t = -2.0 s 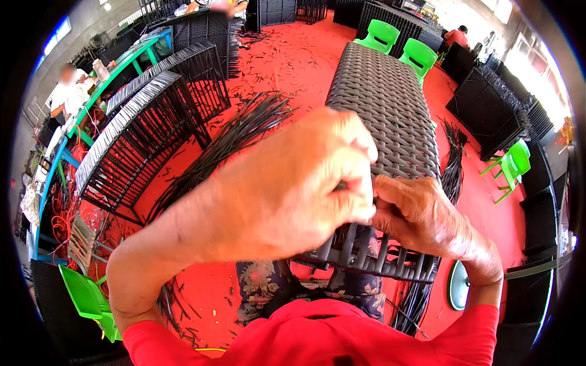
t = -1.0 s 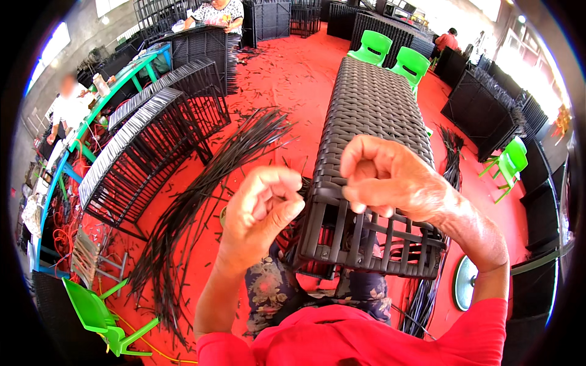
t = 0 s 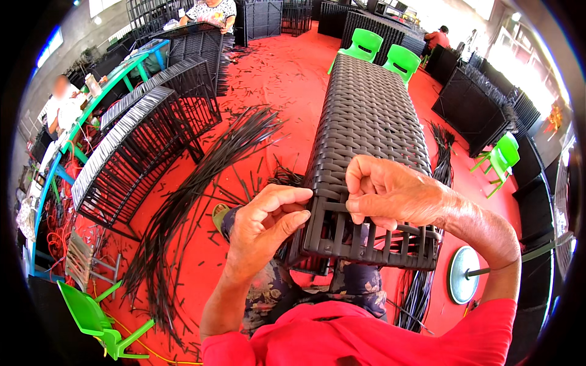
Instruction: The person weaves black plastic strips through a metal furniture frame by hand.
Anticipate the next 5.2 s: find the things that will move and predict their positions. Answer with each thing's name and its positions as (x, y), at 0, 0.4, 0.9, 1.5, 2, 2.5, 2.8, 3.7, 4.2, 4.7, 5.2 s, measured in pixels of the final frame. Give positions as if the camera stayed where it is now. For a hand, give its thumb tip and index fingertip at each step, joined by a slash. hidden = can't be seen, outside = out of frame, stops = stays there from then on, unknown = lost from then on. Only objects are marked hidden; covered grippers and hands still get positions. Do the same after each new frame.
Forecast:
black woven metal furniture frame: (366, 146) (367, 147) (363, 145) (401, 164) (423, 177) (426, 179) (422, 179) (424, 184) (422, 183) (413, 183) (410, 185)
black plastic weaving strip: (335, 207) (334, 206) (308, 205) (400, 223) (423, 233) (433, 235) (428, 236) (438, 243) (432, 237) (416, 244) (417, 251)
left hand: (303, 216)/(306, 194) (303, 217)/(305, 193) (292, 193)/(291, 194) (380, 212)/(379, 232) (406, 228)/(397, 248) (414, 233)/(407, 251) (416, 234)/(411, 251) (431, 253)/(441, 244) (429, 242)/(424, 248) (402, 242)/(399, 248) (412, 256)/(413, 246)
right hand: (352, 210)/(354, 196) (347, 206)/(356, 196) (327, 208)/(328, 197) (407, 279)/(428, 207) (433, 284)/(458, 224) (458, 234)/(455, 223) (440, 247)/(446, 233) (452, 237)/(459, 236) (437, 246)/(446, 231) (429, 248)/(430, 238) (425, 246)/(435, 242)

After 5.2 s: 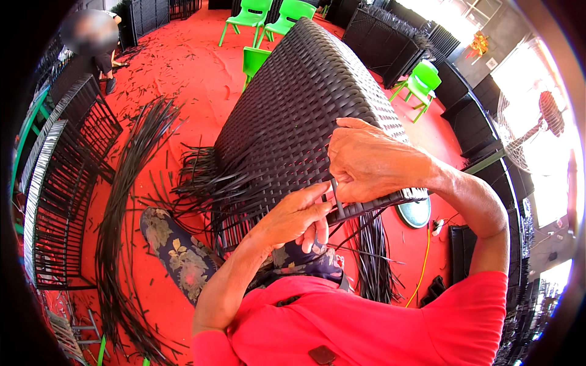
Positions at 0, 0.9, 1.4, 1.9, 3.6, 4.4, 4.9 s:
black woven metal furniture frame: (302, 124) (302, 131) (292, 131) (295, 133) (288, 139) stops
black plastic weaving strip: (336, 195) (313, 197) (299, 196) (319, 204) (287, 213) (300, 208) (280, 214)
left hand: (332, 202)/(332, 190) (295, 201)/(293, 213) (284, 198)/(298, 206) (312, 200)/(323, 203) (276, 213)/(278, 217) (300, 209)/(308, 211) (268, 212)/(268, 219)
right hand: (342, 187)/(354, 178) (347, 185)/(333, 173) (314, 198)/(315, 189) (330, 202)/(326, 193) (301, 207)/(305, 208) (305, 208)/(319, 196) (293, 203)/(297, 200)

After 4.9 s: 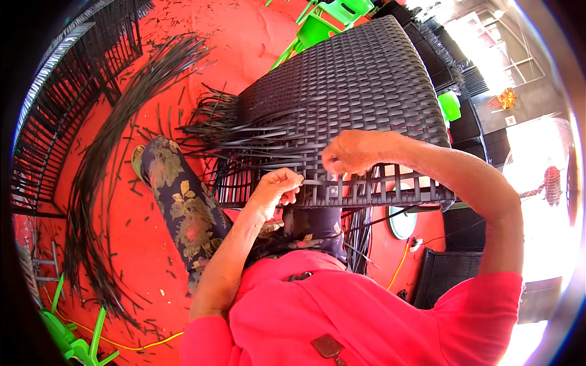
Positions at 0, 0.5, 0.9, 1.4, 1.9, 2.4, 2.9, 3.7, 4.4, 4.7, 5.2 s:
black woven metal furniture frame: (346, 112) (344, 113) (348, 111) (326, 110) (334, 108) (384, 122) (381, 124) (357, 124) (359, 126) (365, 123) (387, 107)
black plastic weaving strip: (313, 182) (318, 183) (319, 184) (323, 179) (321, 182) (207, 172) (276, 181) (301, 189) (299, 179) (300, 177) (448, 168)
left hand: (299, 177)/(297, 184) (306, 179)/(313, 182) (313, 186)/(324, 182) (309, 179)/(308, 183) (308, 183)/(300, 189) (92, 153)/(94, 155) (231, 179)/(233, 155) (264, 186)/(271, 176) (273, 185)/(279, 171) (276, 181)/(282, 170) (250, 179)/(256, 165)
right hand: (336, 175)/(336, 174) (329, 183)/(341, 187) (330, 182)/(340, 187) (347, 173)/(336, 152) (419, 195)/(423, 166) (422, 209)/(435, 163) (419, 205)/(433, 166) (411, 206)/(431, 157) (409, 210)/(439, 148) (411, 222)/(441, 147) (468, 180)/(466, 164)

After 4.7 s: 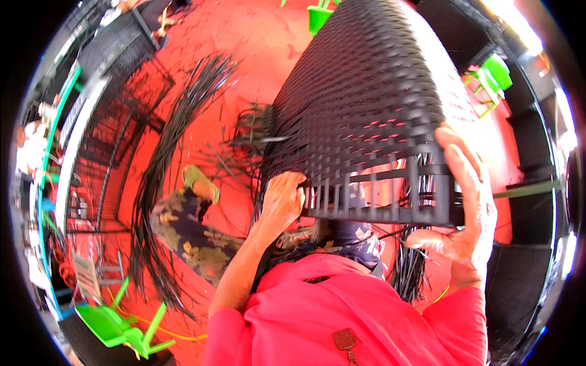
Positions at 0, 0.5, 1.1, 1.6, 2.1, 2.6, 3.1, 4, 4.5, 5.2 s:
black woven metal furniture frame: (362, 119) (389, 91) (311, 80) (266, 76) (297, 66) (330, 54) (334, 49) (307, 50) (311, 43) (335, 51)
black plastic weaving strip: (320, 183) (472, 163) (424, 167) (372, 157) (373, 162) (358, 138) (356, 137) (327, 147) (345, 146) (361, 151)
left hand: (297, 190)/(300, 179) (272, 191)/(275, 178) (240, 197)/(238, 184) (236, 192)/(232, 180) (166, 184)/(163, 175) (279, 175)/(293, 163) (313, 130)/(324, 123) (235, 156)/(236, 145) (272, 131)/(282, 126) (306, 154)/(301, 136)
right hand: (400, 250)/(438, 140) (505, 176)/(501, 151) (437, 180)/(415, 170) (382, 175)/(359, 162) (391, 176)/(376, 158) (385, 175)/(386, 148) (380, 169)/(381, 150) (399, 146)/(387, 154) (388, 149)/(382, 154) (390, 143)/(369, 139)

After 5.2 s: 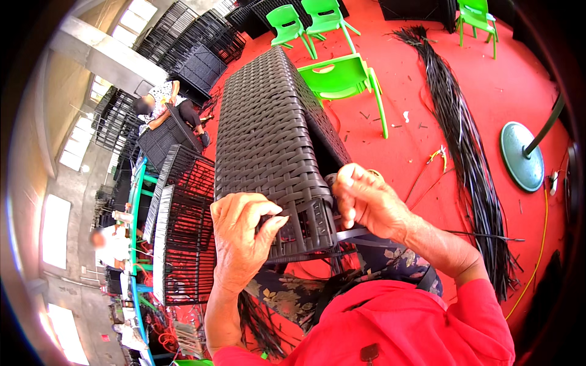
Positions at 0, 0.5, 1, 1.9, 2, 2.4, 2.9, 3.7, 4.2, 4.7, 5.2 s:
black woven metal furniture frame: (270, 151) (273, 151) (275, 148) (279, 144) (279, 145) (282, 141) (270, 144) (235, 167) (237, 166) (239, 165) (254, 157)
black plastic weaving strip: (325, 199) (290, 213) (276, 220) (277, 223) (275, 221) (277, 212) (270, 215) (250, 218) (271, 203) (279, 209) (251, 223)
left hand: (282, 219)/(272, 212) (262, 231)/(252, 211) (259, 221)/(264, 210) (263, 214)/(278, 196) (259, 213)/(274, 197) (258, 208)/(270, 201) (252, 214)/(258, 203) (226, 231)/(223, 221) (257, 223)/(255, 208) (271, 222)/(263, 217) (212, 204)/(208, 208)
right hand: (345, 183)/(331, 187) (299, 206)/(293, 222) (289, 217)/(277, 232) (283, 199)/(273, 223) (284, 198)/(273, 224) (284, 188)/(270, 219) (273, 201)/(278, 222) (288, 190)/(291, 215) (306, 183)/(304, 201) (314, 181)/(308, 199) (320, 180)/(315, 200)

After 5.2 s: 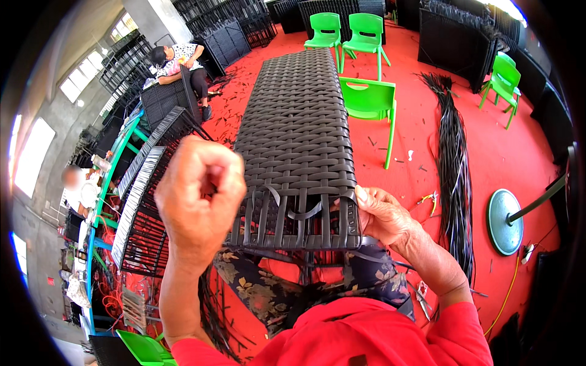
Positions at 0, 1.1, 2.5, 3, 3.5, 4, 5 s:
black plastic weaving strip: (288, 209) (310, 198) (263, 211) (234, 205) (273, 208) (280, 208) (245, 212)
left hand: (247, 175)/(244, 177) (291, 202)/(289, 195) (230, 213)/(229, 214) (203, 197)/(205, 177) (242, 226)/(248, 209) (259, 213)/(253, 211) (240, 241)/(236, 220)
right hand: (355, 186)/(341, 204) (355, 186)/(345, 202) (373, 185)/(348, 191) (365, 183)/(350, 198) (365, 183)/(370, 221) (365, 188)/(352, 204) (372, 186)/(368, 211)

